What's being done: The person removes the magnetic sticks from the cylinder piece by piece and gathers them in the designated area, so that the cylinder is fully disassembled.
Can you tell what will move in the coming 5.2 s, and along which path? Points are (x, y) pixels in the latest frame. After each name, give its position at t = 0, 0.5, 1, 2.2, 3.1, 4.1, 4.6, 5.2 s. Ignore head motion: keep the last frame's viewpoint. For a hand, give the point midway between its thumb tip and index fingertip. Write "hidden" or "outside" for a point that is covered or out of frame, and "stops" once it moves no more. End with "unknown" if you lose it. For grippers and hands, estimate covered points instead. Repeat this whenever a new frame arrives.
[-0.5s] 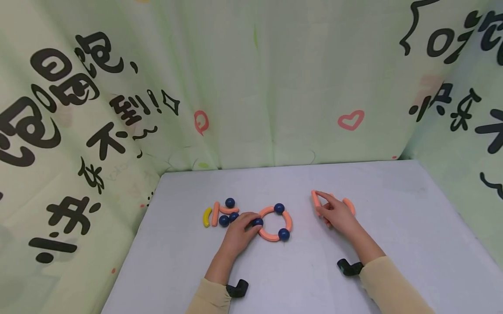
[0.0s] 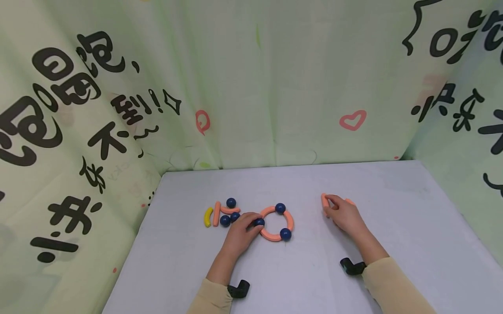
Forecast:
left hand: (269, 219) (269, 219) (270, 220) (270, 221) (269, 220) (278, 235) stops
right hand: (331, 200) (332, 201) (294, 226) (283, 236) (284, 237) (284, 238) (288, 233) (289, 233)

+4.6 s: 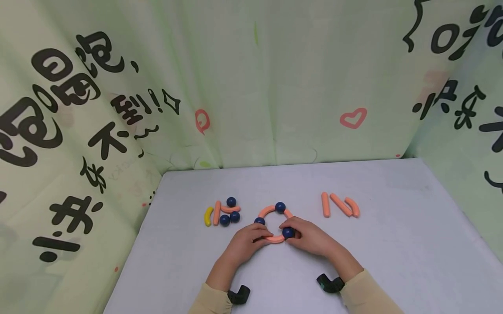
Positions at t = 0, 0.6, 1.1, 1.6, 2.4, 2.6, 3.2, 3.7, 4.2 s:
curved pink magnetic stick: (274, 240) (275, 241) (273, 244) (262, 235) (233, 228) (232, 227) (232, 226) (230, 227) (227, 227)
left hand: (278, 236) (279, 238) (279, 242) (267, 233) (241, 227) (240, 227) (239, 225) (255, 222) (269, 221)

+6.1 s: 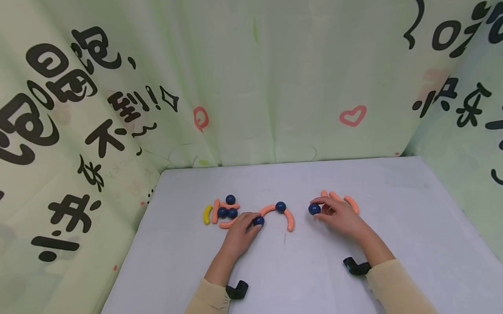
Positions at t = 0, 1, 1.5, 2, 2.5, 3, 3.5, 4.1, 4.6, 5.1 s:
dark blue magnetic ball: (314, 208) (343, 188) (340, 192) stops
curved pink magnetic stick: (290, 219) (290, 219) (290, 219) (290, 219) (290, 219) (291, 220) (291, 222) (291, 222) (293, 218) (304, 210)
right hand: (318, 209) (346, 186) (346, 183) (318, 199) (300, 213) (293, 215) (294, 220) (294, 220) (295, 217) (308, 210)

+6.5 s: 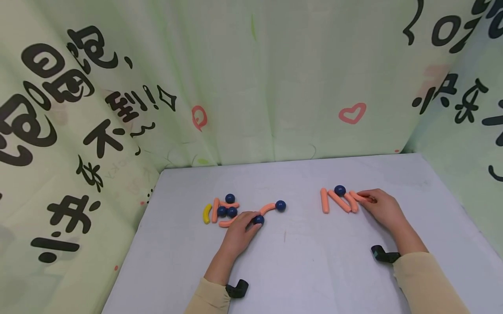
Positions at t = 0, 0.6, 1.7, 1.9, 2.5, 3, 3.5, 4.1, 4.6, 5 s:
dark blue magnetic ball: (281, 206) (281, 206) (281, 206) (281, 206) (281, 205) (281, 205) (288, 200) (310, 189) stops
right hand: (362, 196) (363, 193) (309, 198) (296, 201) (282, 205) (282, 203) (289, 197) (311, 187) stops

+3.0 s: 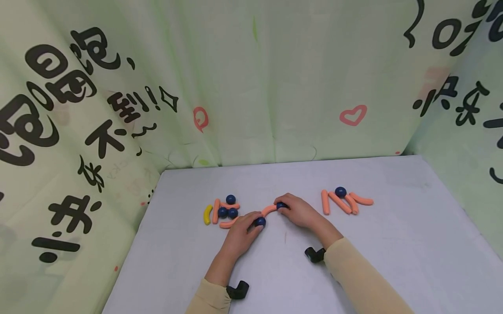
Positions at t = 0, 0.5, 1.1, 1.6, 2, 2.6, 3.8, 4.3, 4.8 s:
dark blue magnetic ball: (281, 206) (289, 201) (311, 191) stops
curved pink magnetic stick: (269, 209) (269, 209) (269, 209) (269, 209) (269, 209) (269, 209) (270, 212) (271, 211) (283, 206)
right hand: (282, 205) (290, 199) (311, 188) (314, 189) (314, 189) (303, 193) (278, 209) (278, 210) (291, 205)

